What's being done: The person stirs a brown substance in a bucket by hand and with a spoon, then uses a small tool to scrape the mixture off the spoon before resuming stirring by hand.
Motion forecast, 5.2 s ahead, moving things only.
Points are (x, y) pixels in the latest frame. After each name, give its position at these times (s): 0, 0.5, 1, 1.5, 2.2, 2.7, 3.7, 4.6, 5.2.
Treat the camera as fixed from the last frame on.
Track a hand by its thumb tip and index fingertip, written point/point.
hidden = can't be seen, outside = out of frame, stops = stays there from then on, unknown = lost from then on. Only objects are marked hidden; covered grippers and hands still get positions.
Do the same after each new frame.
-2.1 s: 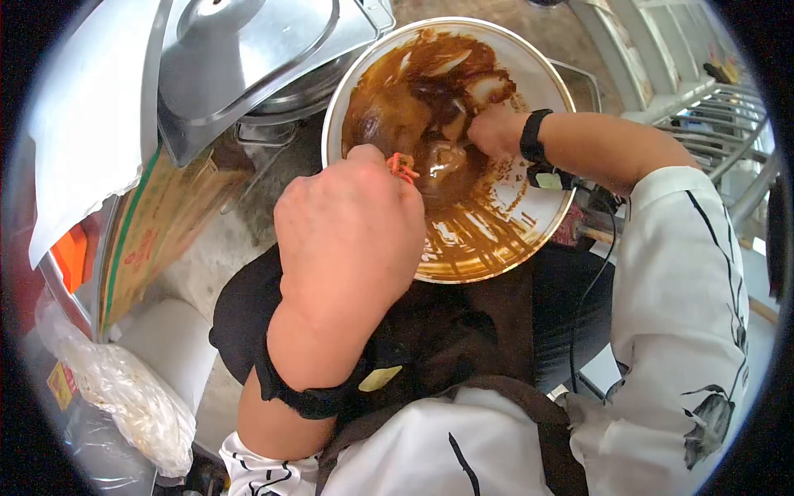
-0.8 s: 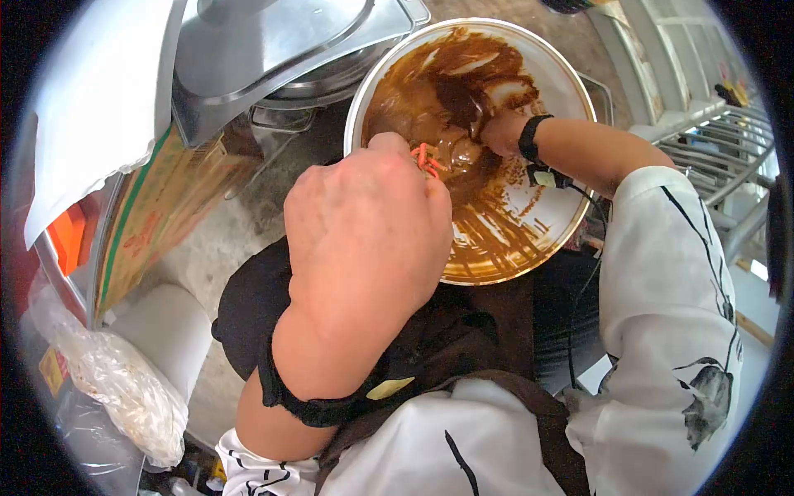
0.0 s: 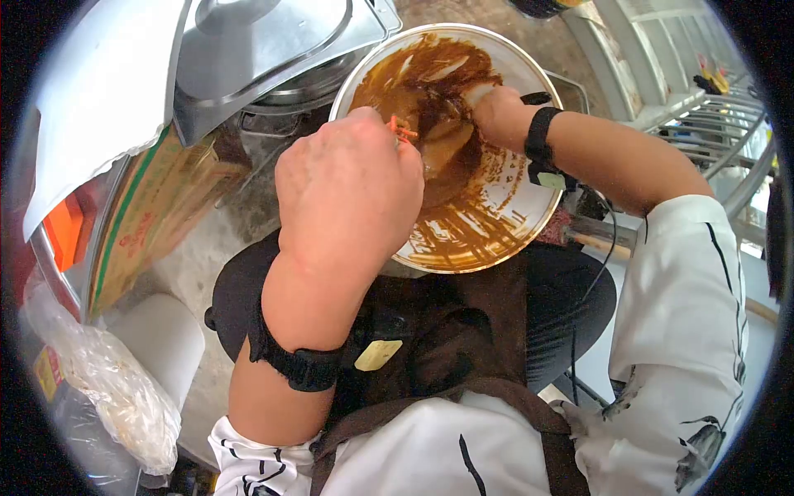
metal ladle with orange string: (401, 131) (394, 130) (383, 118) (382, 109) (380, 106) (387, 99) (387, 94) (409, 87) (411, 84)
black-handled metal spoon: (471, 109) (467, 114) (466, 152) (471, 163) (468, 148) (476, 179) (498, 195) (490, 166) (489, 156)
left hand: (390, 140)/(367, 154) (389, 144)/(360, 157) (387, 132)/(351, 153) (378, 120)/(351, 136) (371, 117)/(348, 125) (377, 113)/(343, 120) (390, 112)/(347, 117) (415, 102)/(366, 104) (415, 103)/(368, 105)
right hand: (493, 132)/(493, 124) (484, 137)/(484, 134) (498, 162)/(495, 160) (494, 181)/(499, 179) (497, 161)/(500, 158) (498, 192)/(503, 186) (484, 201)/(482, 199) (518, 181)/(503, 177) (522, 139)/(515, 137)

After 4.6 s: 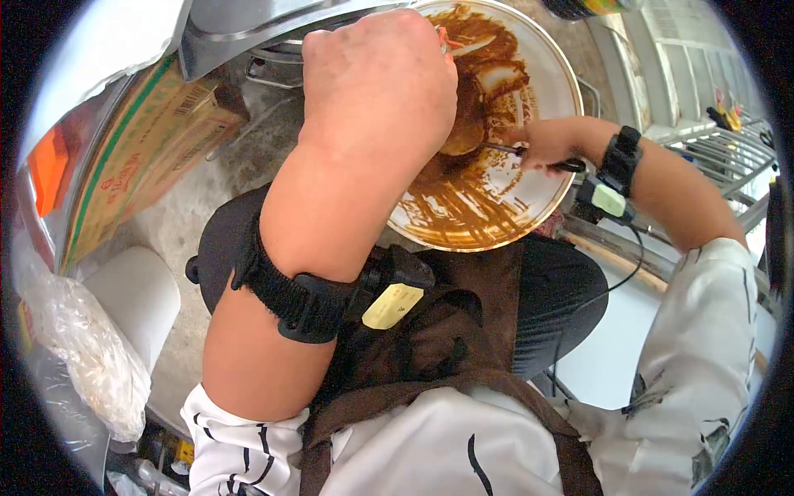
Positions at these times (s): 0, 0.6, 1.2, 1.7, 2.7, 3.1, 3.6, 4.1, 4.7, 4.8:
metal ladle with orange string: (444, 42) (448, 39) (434, 41) (425, 32) (419, 28) (425, 36) (440, 38) (449, 35) (449, 29) (444, 24)
black-handled metal spoon: (501, 148) (504, 135) (474, 159) (470, 176) (469, 175) (461, 149) (465, 136) (506, 165) (501, 147) (499, 149)
left hand: (448, 58)/(394, 52) (449, 58)/(396, 53) (438, 57)/(381, 57) (430, 50)/(378, 52) (424, 43)/(377, 48) (436, 41)/(389, 50) (448, 53)/(412, 45) (463, 43)/(407, 41) (465, 47)/(408, 44) (455, 38)/(398, 40)
right hand: (528, 167)/(512, 161) (541, 124)/(533, 122) (495, 172)/(499, 172) (452, 176)/(457, 179) (440, 156)/(440, 164) (448, 140)/(457, 141) (455, 130)/(461, 133) (516, 178)/(513, 182) (511, 159)/(505, 160) (512, 163)/(515, 162)

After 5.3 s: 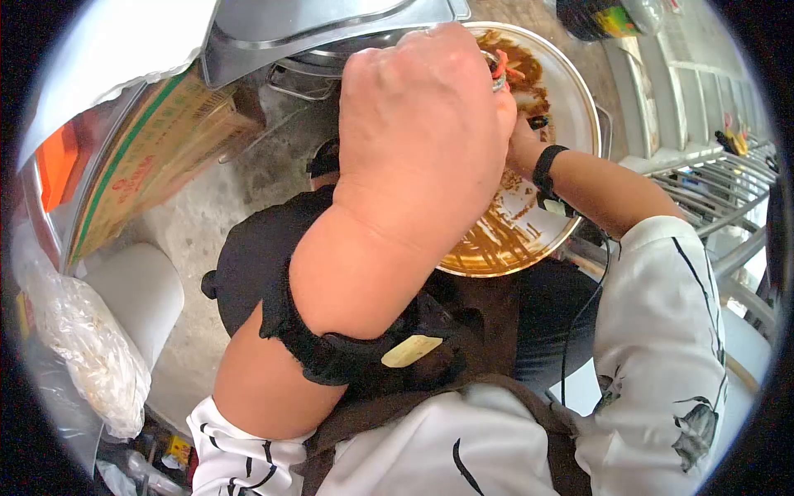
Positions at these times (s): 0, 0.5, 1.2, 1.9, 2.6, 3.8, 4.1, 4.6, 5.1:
metal ladle with orange string: (496, 72) (483, 64) (461, 63) (463, 68) (458, 79) (473, 60) (453, 55) (443, 69) (446, 63)
black-handled metal spoon: (533, 123) (545, 128) (490, 152) (488, 139) (487, 172) (515, 150) (495, 162) (482, 170) (483, 183)
left hand: (498, 93)/(448, 83) (492, 78)/(440, 76) (479, 75)/(418, 80) (482, 79)/(420, 78) (482, 85)/(428, 91) (501, 62)/(446, 64) (479, 56)/(422, 63) (463, 55)/(424, 65) (471, 58)/(418, 61)
right hand: (503, 149)/(505, 145) (508, 147)/(508, 148) (508, 171)/(511, 166) (504, 157)/(503, 153) (504, 176)/(506, 175) (534, 158)/(541, 159) (515, 167)/(516, 165) (508, 178)/(507, 177) (495, 192)/(509, 189)

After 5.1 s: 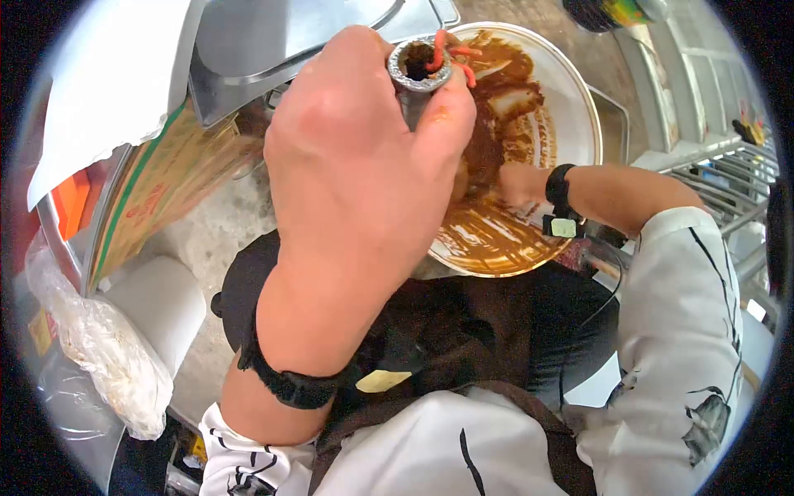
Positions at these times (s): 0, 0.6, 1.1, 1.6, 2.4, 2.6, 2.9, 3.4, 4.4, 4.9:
white plastic bucket: (481, 149) (481, 149) (481, 149) (481, 149) (481, 149) (481, 149) (481, 149) (481, 149) (484, 145) (527, 154)
metal ladle with orange string: (418, 89) (400, 73) (414, 105) (397, 82) (490, 63) (524, 73) (535, 101) (590, 120) (554, 269) (554, 269)
black-handled metal spoon: (496, 188) (501, 142) (489, 183) (488, 187) (546, 192) (570, 225) (563, 235) (557, 244) (560, 237) (571, 241)
left hand: (446, 81)/(388, 90) (443, 64)/(385, 84) (433, 81)/(388, 86) (436, 67)/(381, 75) (549, 78)/(491, 82) (564, 84)/(520, 75) (561, 101)/(530, 85) (606, 124)/(589, 103) (435, 191)/(410, 177) (481, 171)/(471, 147)
right hand: (508, 197)/(523, 195) (524, 157)/(527, 154) (507, 197)/(512, 194) (462, 186)/(474, 190) (557, 230)/(547, 197) (575, 254)/(564, 232) (566, 261)/(553, 236) (559, 263)/(551, 246) (556, 250)/(556, 259) (582, 266)/(565, 235)

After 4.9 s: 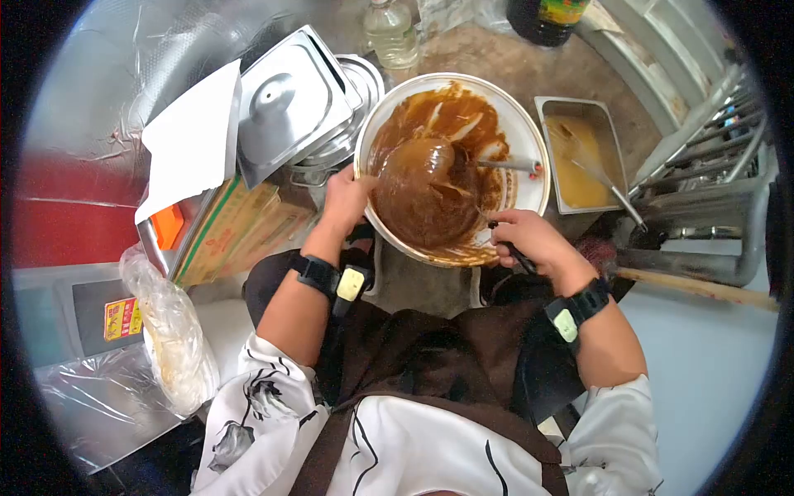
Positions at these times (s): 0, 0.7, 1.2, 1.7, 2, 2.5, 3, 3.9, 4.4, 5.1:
white plastic bucket: (452, 169) (456, 200) (464, 203) (462, 206) (465, 210) stops
black-handled metal spoon: (484, 218) (446, 182) (435, 158) (433, 172) (439, 172) (450, 169) (453, 171) (449, 201) (445, 175) (438, 194)
left hand: (374, 182)/(375, 172) (396, 147)/(399, 133) (417, 145)/(421, 124) (416, 148)/(418, 128) (422, 149)/(424, 126) (433, 146)/(436, 128) (433, 150)/(440, 127) (416, 157)/(426, 133) (430, 156)/(440, 131) (424, 156)/(438, 135)
right hand: (494, 235)/(488, 218) (462, 211)/(454, 187) (432, 172)/(430, 158) (449, 195)/(442, 189) (453, 197)/(448, 192) (464, 190)/(462, 182) (436, 178)/(430, 176) (449, 214)/(423, 200) (452, 195)/(447, 184) (455, 207)/(432, 198)

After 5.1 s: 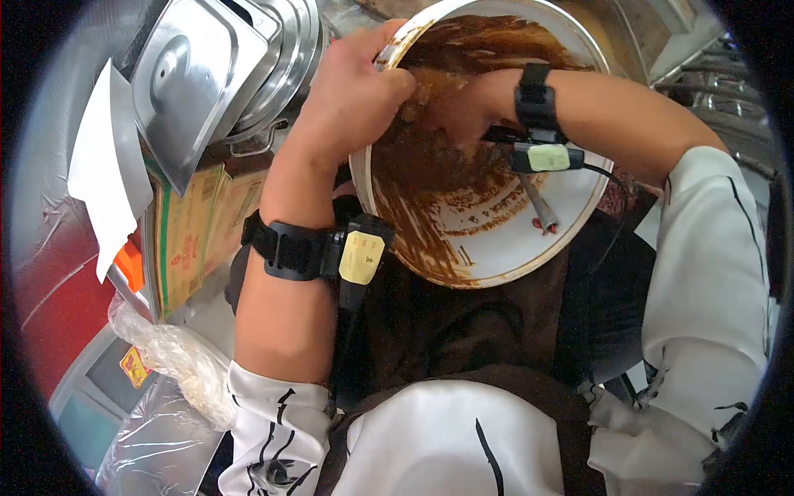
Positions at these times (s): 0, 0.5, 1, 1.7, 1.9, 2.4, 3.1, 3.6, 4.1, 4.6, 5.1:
white plastic bucket: (479, 146) (491, 153) (494, 150) (491, 154) (492, 151) (487, 146) (477, 146) (480, 146) (466, 143) (454, 137) (467, 141)
black-handled metal spoon: (434, 124) (462, 124) (430, 131) (460, 147) (471, 141) (459, 158) (431, 130) (468, 120) (474, 118) (461, 99) (449, 82)
left hand: (403, 76)/(418, 34) (414, 70)/(425, 26) (410, 68)/(422, 25) (422, 63)/(436, 23) (417, 63)/(429, 24) (403, 64)/(411, 27) (395, 59)/(405, 26) (392, 60)/(402, 27) (355, 80)/(368, 44) (343, 84)/(354, 51) (357, 70)/(367, 37)
right hand: (466, 140)/(425, 130) (500, 136)/(471, 132) (401, 131)/(393, 123) (489, 161)/(490, 152) (512, 145)/(504, 144) (503, 183)/(504, 175) (447, 146)/(448, 141) (500, 139)/(504, 133) (518, 137)/(515, 133) (406, 139)/(406, 132) (487, 112)/(485, 106)

